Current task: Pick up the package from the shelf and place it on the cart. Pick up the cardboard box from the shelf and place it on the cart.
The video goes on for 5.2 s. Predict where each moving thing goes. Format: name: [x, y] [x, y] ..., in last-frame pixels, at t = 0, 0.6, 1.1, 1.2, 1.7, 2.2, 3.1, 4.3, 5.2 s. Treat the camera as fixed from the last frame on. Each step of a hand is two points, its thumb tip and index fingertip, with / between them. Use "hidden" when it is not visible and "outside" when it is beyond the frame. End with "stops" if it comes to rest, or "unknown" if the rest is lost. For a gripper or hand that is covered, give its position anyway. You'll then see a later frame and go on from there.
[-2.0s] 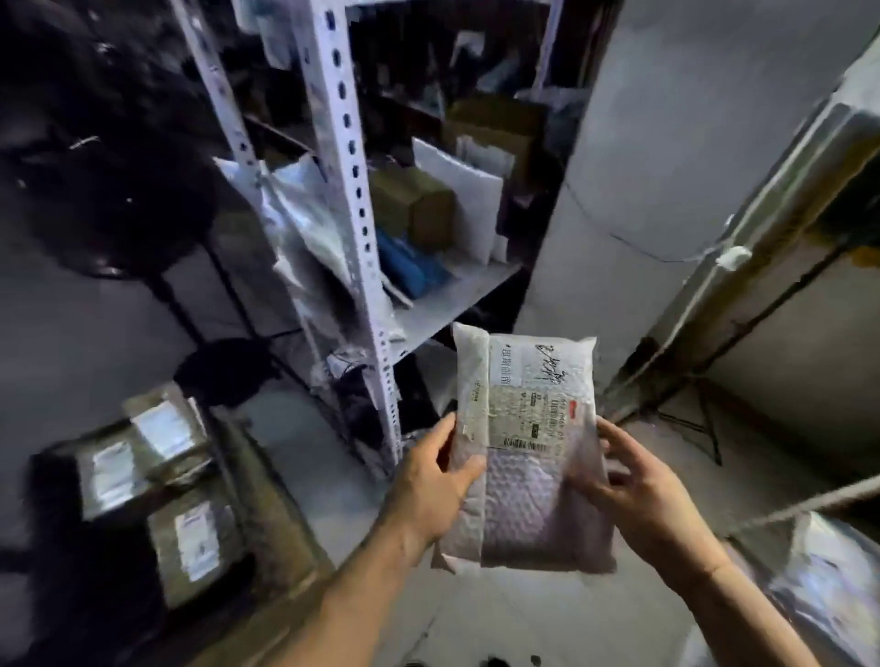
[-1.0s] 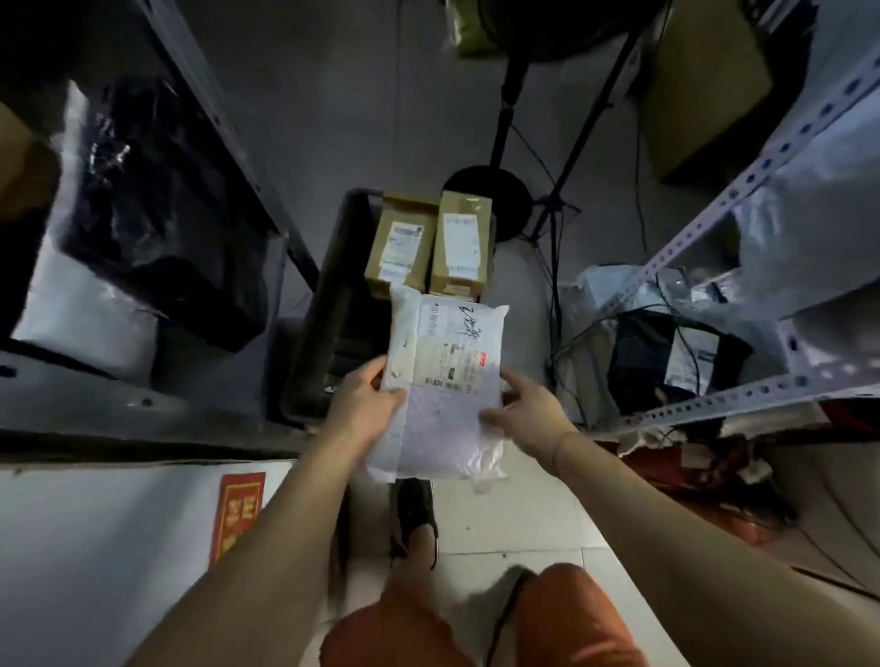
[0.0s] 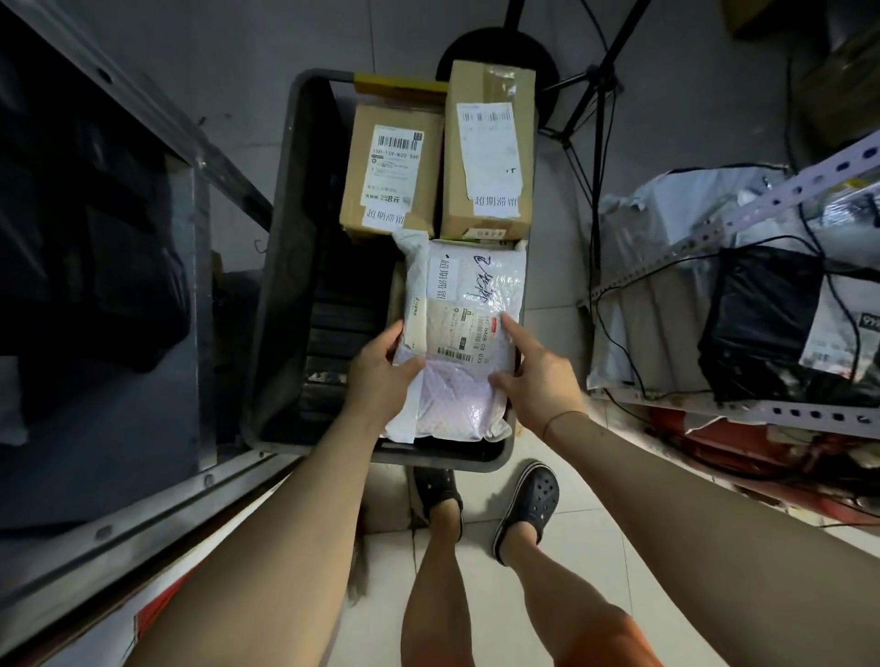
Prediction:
left hand: [419, 359]/[408, 321] [453, 375]/[444, 341] [797, 583]/[760, 498] outside unknown
right hand: [496, 373]/[506, 310] [541, 386]/[528, 345] outside outside unknown

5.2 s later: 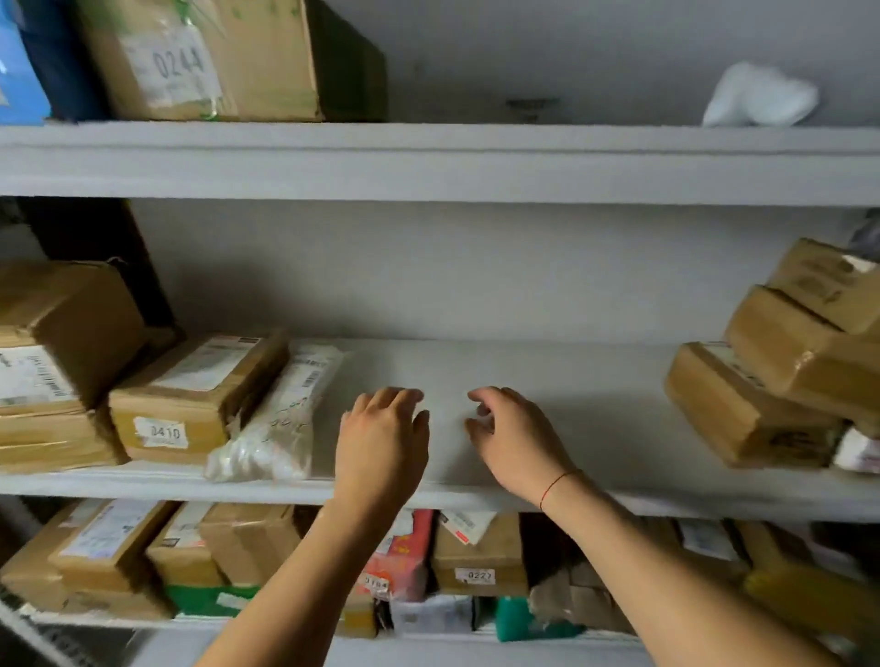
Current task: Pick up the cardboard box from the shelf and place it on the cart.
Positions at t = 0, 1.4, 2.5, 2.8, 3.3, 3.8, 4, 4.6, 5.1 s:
long cardboard box with torn label: [832, 283] [726, 310] [426, 367] [329, 504] hidden hidden hidden hidden hidden
left hand: [417, 414]/[416, 399] [739, 338]/[706, 311] [412, 433]/[396, 400] [351, 636]/[293, 589] unknown
right hand: [470, 416]/[469, 394] [791, 407]/[833, 359] [489, 420]/[476, 379] [434, 532]/[394, 479] unknown

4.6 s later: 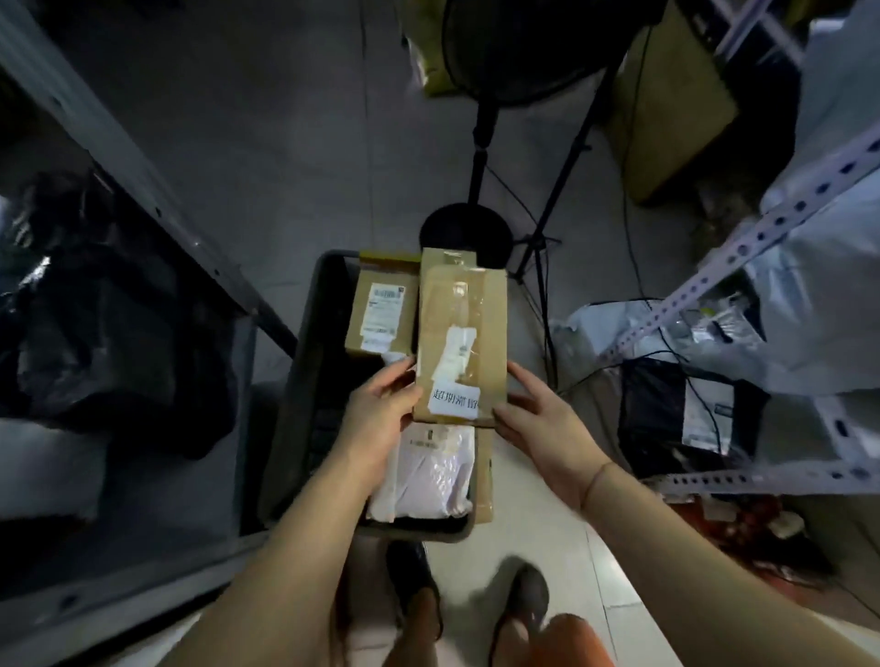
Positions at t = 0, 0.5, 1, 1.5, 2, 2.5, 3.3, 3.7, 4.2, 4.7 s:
long cardboard box with torn label: [462, 344] [454, 274] [451, 283] stops
left hand: [426, 389]/[420, 358] [430, 299]/[427, 281] [428, 311]/[424, 292] [424, 315]/[421, 323] [636, 464]/[628, 439] unknown
right hand: [498, 413]/[500, 367] [468, 315]/[482, 290] [473, 330]/[482, 307] [491, 324]/[485, 299] [720, 525]/[705, 491] unknown

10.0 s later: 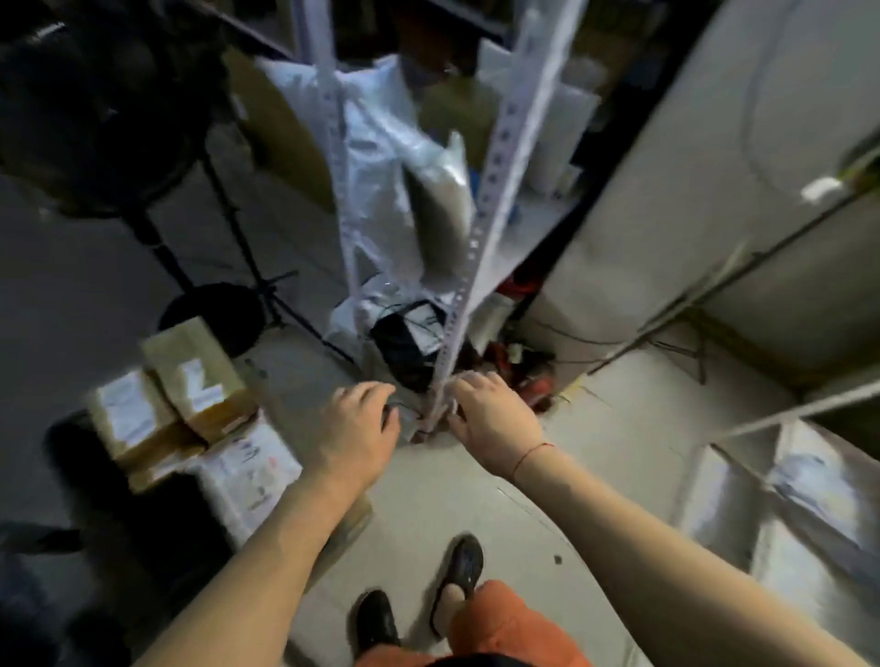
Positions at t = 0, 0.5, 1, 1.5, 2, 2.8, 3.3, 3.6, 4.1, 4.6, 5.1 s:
worn cardboard box with red-cornered label: hidden hidden hidden hidden hidden hidden hidden hidden outside outside [464, 479]
left hand: [392, 412]/[387, 399] outside unknown
right hand: [451, 414]/[451, 401] outside unknown

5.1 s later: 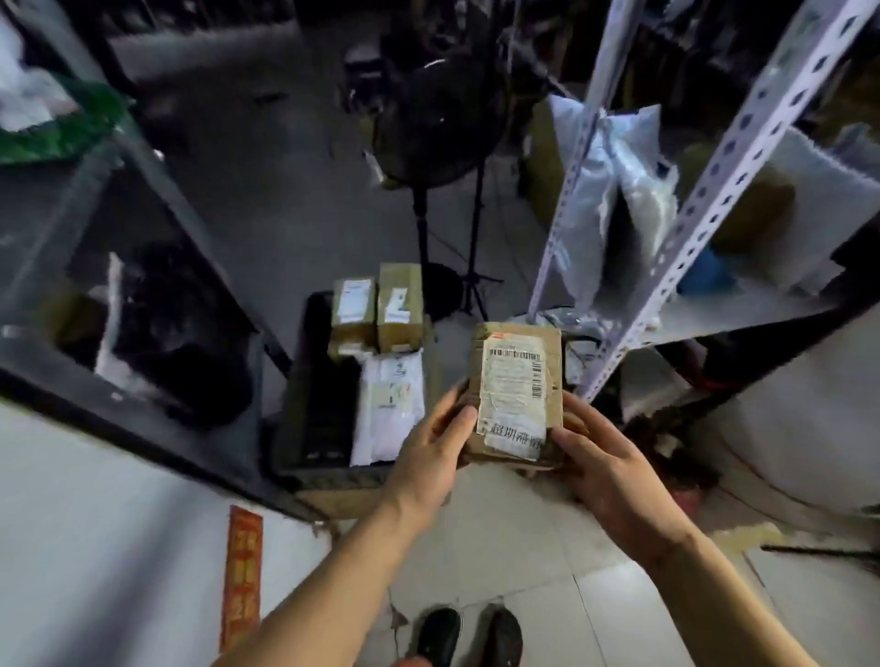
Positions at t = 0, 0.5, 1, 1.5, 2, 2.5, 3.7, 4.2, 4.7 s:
worn cardboard box with red-cornered label: [516, 393] [344, 354] [322, 271] [334, 251] [335, 256] [332, 255] [363, 264] hidden hidden
left hand: [478, 407]/[475, 381] [339, 379]/[336, 354] [316, 304]/[320, 293] [328, 277]/[335, 269] [328, 283]/[332, 274] [329, 282]/[330, 278] [586, 399]/[589, 382] outside unknown
right hand: [558, 435]/[552, 396] [405, 386]/[394, 361] [352, 298]/[347, 287] [361, 282]/[355, 271] [362, 285]/[367, 272] [361, 283]/[365, 273] [621, 432]/[635, 413] outside unknown

